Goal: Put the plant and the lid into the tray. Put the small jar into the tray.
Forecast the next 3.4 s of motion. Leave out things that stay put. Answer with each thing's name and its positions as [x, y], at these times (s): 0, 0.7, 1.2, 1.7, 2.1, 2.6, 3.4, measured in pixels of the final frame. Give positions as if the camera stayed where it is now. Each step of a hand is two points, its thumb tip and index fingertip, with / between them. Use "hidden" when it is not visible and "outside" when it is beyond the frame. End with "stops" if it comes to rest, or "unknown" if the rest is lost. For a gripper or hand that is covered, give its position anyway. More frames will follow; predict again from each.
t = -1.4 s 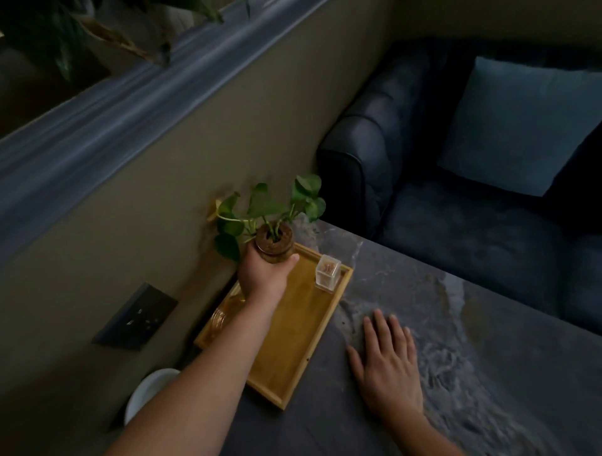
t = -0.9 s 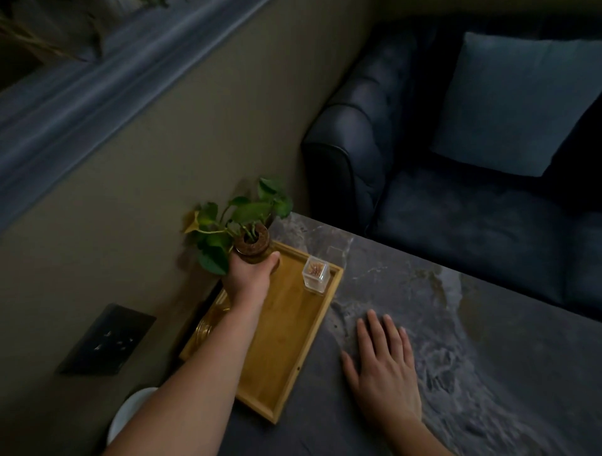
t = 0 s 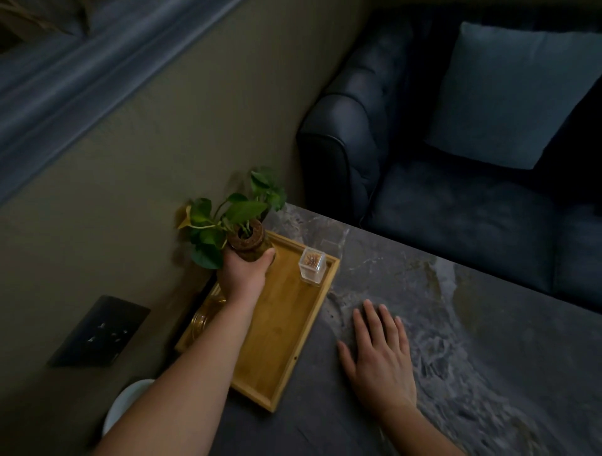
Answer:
small silver jar with a black top: hidden outside outside outside outside [414, 402] [282, 316]
left hand: [274, 249]/[240, 238] [337, 398]/[328, 354] outside/[432, 420] outside/[427, 415] outside/[423, 414] outside/[304, 436] [263, 447]/[248, 417]
right hand: [340, 343]/[358, 312] [377, 348]/[383, 324] outside outside outside [408, 450]/[420, 402] [269, 343]/[272, 303]

